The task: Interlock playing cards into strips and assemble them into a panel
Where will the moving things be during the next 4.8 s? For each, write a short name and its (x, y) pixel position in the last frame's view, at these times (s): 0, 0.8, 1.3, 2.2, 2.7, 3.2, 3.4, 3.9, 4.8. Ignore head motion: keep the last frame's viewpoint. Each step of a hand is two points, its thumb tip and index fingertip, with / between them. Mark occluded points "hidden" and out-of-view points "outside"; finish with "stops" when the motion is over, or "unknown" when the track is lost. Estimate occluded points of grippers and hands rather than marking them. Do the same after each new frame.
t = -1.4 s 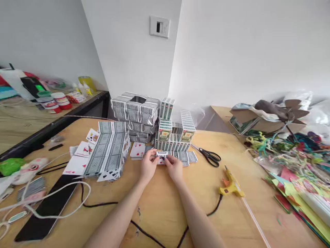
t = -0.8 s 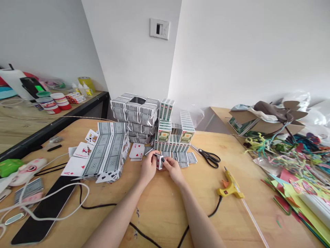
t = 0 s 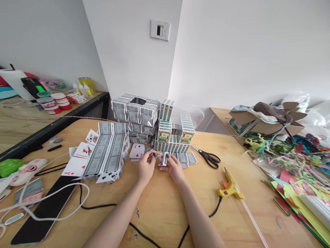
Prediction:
left hand: (154, 156)/(156, 152) (166, 167)/(165, 167) (164, 167)/(162, 170) (162, 168)/(162, 170) (163, 168)/(162, 170) (166, 168)/(163, 170) (166, 167)/(163, 169) (166, 168)/(165, 153) (160, 158)/(163, 154)
right hand: (168, 157)/(166, 157) (171, 156)/(170, 153) (171, 156)/(169, 152) (166, 159)/(165, 154) (165, 159)/(164, 156) (166, 159)/(165, 156) (166, 158)/(164, 155) (165, 159)/(162, 158) (162, 163)/(166, 154)

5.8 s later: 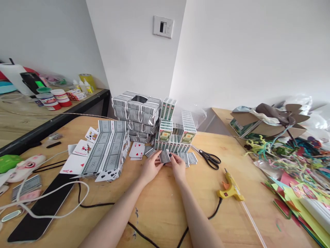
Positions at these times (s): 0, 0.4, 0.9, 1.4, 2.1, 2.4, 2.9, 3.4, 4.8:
left hand: (162, 164)/(163, 151) (161, 164)/(162, 152) (161, 165)/(163, 152) (161, 165)/(164, 153) (163, 164)/(165, 152) (161, 163)/(164, 152) (161, 164)/(164, 153) (161, 159)/(160, 148) (156, 156)/(156, 164)
right hand: (171, 156)/(169, 153) (169, 156)/(167, 156) (169, 159)/(169, 161) (168, 159)/(169, 162) (170, 156)/(168, 162) (165, 161)/(166, 159) (165, 162)/(165, 162) (166, 160)/(167, 160) (162, 160)/(163, 162)

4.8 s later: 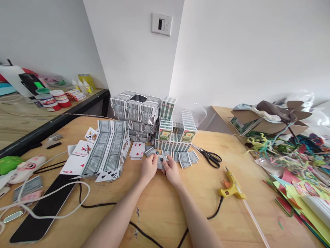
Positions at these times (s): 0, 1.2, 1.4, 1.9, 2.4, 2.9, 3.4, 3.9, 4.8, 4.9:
folded interlocked card unit: (161, 162) (166, 156) (166, 156) (166, 155) (166, 155) (166, 155) hidden hidden hidden hidden
folded gray-backed card unit: (150, 152) (155, 154) (156, 154) (157, 155) (156, 155) (156, 155) (156, 155) (156, 155) hidden hidden
red hearts playing card: (138, 149) (138, 149) (138, 149) (138, 149) (138, 148) (143, 147) (165, 158) (165, 157) stops
white-faced playing card: hidden hidden hidden hidden hidden hidden (139, 149) (139, 149) (160, 157) (162, 155)
left hand: (157, 155)/(157, 163) (155, 159)/(153, 149) (158, 159)/(154, 150) (152, 156)/(152, 149) (145, 158)/(147, 149) (145, 153)/(146, 144) (158, 160)/(161, 155) (146, 156)/(145, 147) (156, 158)/(160, 149) (163, 162)/(167, 154)

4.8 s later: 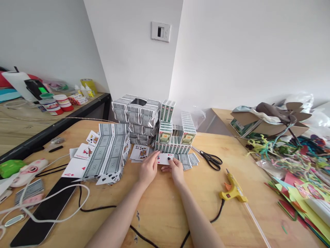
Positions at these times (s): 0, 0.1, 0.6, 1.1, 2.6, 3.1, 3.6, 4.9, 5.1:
red hearts playing card: (165, 158) (165, 157) (163, 161) (163, 161) (164, 160) (164, 161) (164, 162) (162, 163) (162, 165)
white-faced playing card: (160, 159) (162, 158) (158, 155) (171, 159) (158, 159) (171, 159) stops
left hand: (156, 160)/(160, 152) (163, 165)/(167, 157) (155, 158)/(155, 151) (160, 158)/(160, 160) (157, 158)/(160, 159) (161, 161)/(162, 162) (163, 161)/(161, 163) (158, 161)/(159, 160) (158, 162)/(159, 161)
right hand: (168, 159)/(167, 161) (169, 159)/(167, 161) (167, 159)/(166, 159) (168, 158)/(164, 161) (168, 159)/(166, 162) (168, 160)/(168, 165) (168, 161)/(168, 166) (165, 163)/(163, 165) (165, 164)/(165, 167)

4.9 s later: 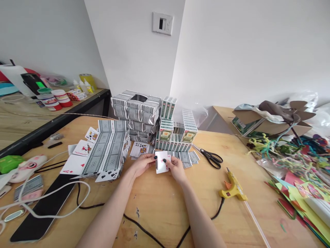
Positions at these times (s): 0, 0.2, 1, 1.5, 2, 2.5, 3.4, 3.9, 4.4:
red hearts playing card: (162, 161) (162, 162) (162, 162) (162, 162) (165, 157) (165, 157) (161, 157) (163, 157) (167, 156)
left hand: (158, 159)/(159, 158) (158, 159)/(159, 158) (160, 157)/(156, 161) (156, 155)/(156, 159) (160, 157)/(159, 163) (160, 158)/(155, 165) (159, 157)/(156, 160) (160, 159)/(158, 162) (163, 162)/(163, 165)
right hand: (165, 160)/(163, 163) (165, 161)/(165, 165) (165, 161)/(165, 166) (163, 161)/(161, 165) (168, 157)/(166, 159) (168, 157)/(167, 160) (167, 158)/(165, 158) (169, 159)/(166, 159) (170, 159)/(170, 156)

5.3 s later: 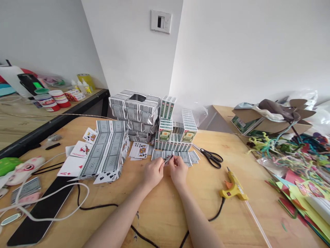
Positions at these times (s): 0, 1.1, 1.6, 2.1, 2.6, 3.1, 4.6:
left hand: (162, 164)/(163, 168) (157, 159)/(156, 162) (162, 162)/(161, 165) (162, 161)/(161, 165) (161, 157)/(157, 160) (160, 158)/(156, 162) (159, 158)/(159, 155)
right hand: (172, 158)/(171, 160) (169, 160)/(165, 163) (169, 159)/(168, 162) (170, 159)/(169, 164) (170, 157)/(167, 165) (168, 159)/(166, 165) (170, 158)/(168, 156)

